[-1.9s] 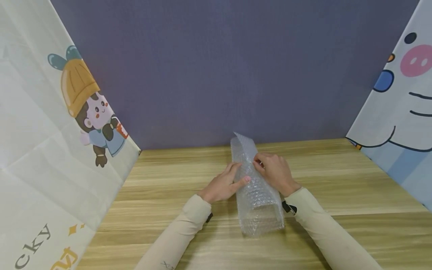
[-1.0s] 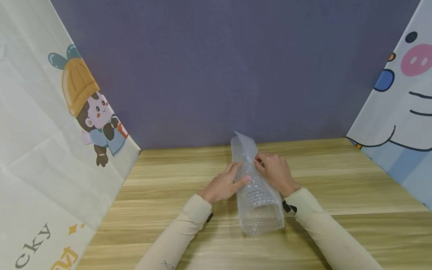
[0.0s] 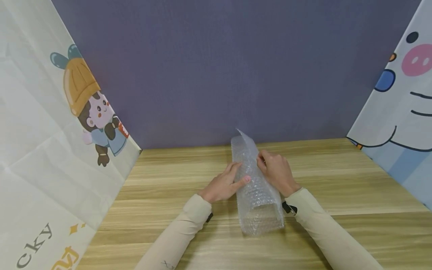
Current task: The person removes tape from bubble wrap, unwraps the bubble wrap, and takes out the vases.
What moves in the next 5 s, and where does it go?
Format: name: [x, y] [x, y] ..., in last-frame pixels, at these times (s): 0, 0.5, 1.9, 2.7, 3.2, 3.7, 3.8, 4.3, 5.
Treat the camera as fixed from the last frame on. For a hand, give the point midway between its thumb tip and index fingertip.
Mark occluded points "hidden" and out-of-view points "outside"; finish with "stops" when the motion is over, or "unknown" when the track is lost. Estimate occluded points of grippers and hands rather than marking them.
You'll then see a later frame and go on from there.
clear bubble wrap sheet: [256, 187] [255, 188] [262, 186] [265, 186] [267, 186] [269, 186] stops
right hand: [261, 159] [261, 159] [276, 163] [288, 166] [293, 167] [300, 167] [300, 166] [288, 165] [274, 181]

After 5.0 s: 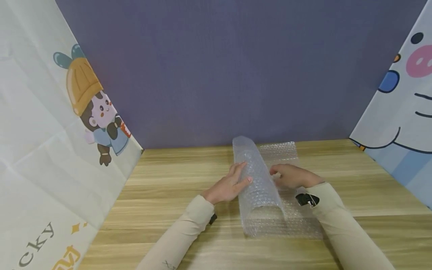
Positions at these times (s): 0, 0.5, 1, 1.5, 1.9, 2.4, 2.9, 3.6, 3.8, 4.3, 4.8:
left hand: [251, 170] [251, 170] [251, 170] [254, 170] [263, 178] [273, 197] [271, 198] [267, 194] [264, 191] [258, 186] [253, 180]
right hand: [274, 182] [277, 187] [279, 188] stops

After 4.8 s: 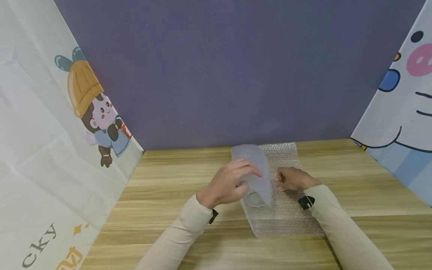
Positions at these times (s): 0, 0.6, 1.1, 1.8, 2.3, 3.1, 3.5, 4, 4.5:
clear bubble wrap sheet: [271, 188] [270, 189] [270, 188] [268, 188] [267, 189] [266, 188] [265, 188] stops
left hand: [254, 180] [255, 173] [247, 169] [248, 181] [248, 190] [241, 157] [237, 151] [232, 156] [231, 157]

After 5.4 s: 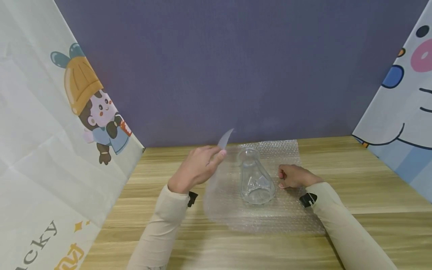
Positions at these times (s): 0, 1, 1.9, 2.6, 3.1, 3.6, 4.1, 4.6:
clear bubble wrap sheet: [259, 185] [255, 185] [254, 185] [253, 185] [251, 185] [249, 184] [247, 184] [245, 184]
left hand: [227, 151] [218, 165] [213, 168] [209, 169] [206, 170] [199, 171] [199, 169] [194, 169]

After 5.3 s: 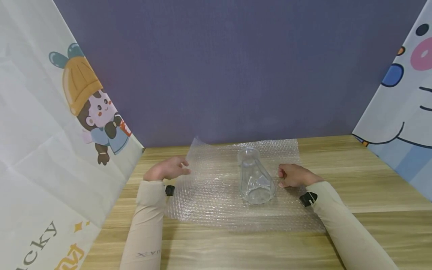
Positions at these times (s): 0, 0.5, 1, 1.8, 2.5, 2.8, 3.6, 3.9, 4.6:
left hand: [190, 169] [188, 173] [205, 171] [222, 185] stops
right hand: [283, 183] [283, 183] [283, 183] [283, 183] [283, 183] [283, 183] [281, 178] [269, 169] [259, 172]

